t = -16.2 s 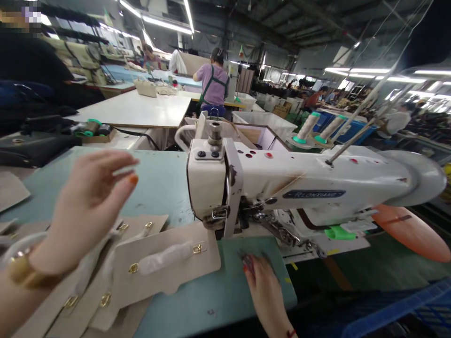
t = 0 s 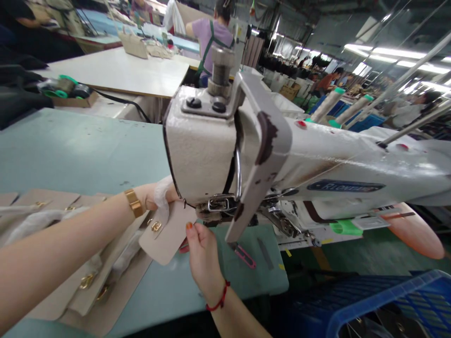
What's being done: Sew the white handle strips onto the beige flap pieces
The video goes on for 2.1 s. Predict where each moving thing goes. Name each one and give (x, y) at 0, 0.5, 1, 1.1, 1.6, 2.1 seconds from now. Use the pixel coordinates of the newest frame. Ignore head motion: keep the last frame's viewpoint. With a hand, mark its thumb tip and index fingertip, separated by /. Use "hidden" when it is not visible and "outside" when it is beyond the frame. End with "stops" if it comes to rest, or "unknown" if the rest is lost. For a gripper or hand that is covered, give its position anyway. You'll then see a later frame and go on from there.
beige flap with white wrapped handle and gold buckles: (171, 218) (183, 234) (180, 231) (180, 231) (182, 226) (183, 225)
right hand: (189, 224)/(184, 242) (203, 227)/(202, 246) (200, 231)/(206, 251) (200, 230)/(205, 251) (201, 223)/(205, 241) (200, 230)/(199, 244)

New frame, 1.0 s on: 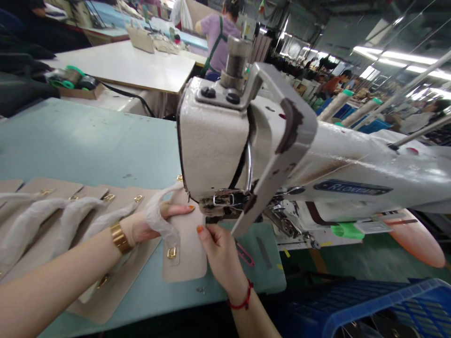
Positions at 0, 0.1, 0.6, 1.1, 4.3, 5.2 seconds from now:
left hand: (189, 209)/(192, 205) (190, 210)/(187, 210) (193, 204)/(195, 196) (190, 206)/(188, 199) unknown
right hand: (201, 226)/(207, 247) (201, 226)/(205, 247) (202, 219)/(206, 237) (201, 225)/(199, 240) (202, 223)/(202, 240) (205, 242)/(198, 260)

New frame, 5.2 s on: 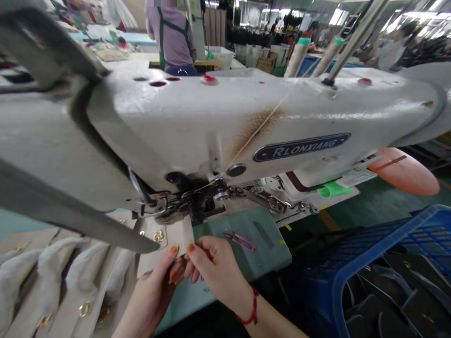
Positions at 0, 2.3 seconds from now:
beige flap with white wrapped handle and gold buckles: (161, 239) (145, 215)
left hand: (177, 248)/(172, 275) (176, 219)/(167, 225)
right hand: (186, 247)/(185, 267) (209, 264)/(208, 279)

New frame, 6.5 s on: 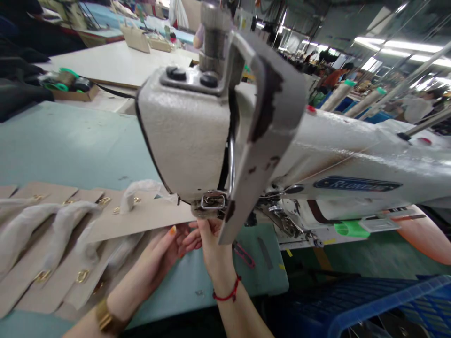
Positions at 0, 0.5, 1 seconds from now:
left hand: (177, 232)/(194, 226) (193, 215)/(192, 225) (192, 211)/(186, 223)
right hand: (199, 212)/(187, 227) (198, 254)/(187, 271) (198, 268)/(189, 281)

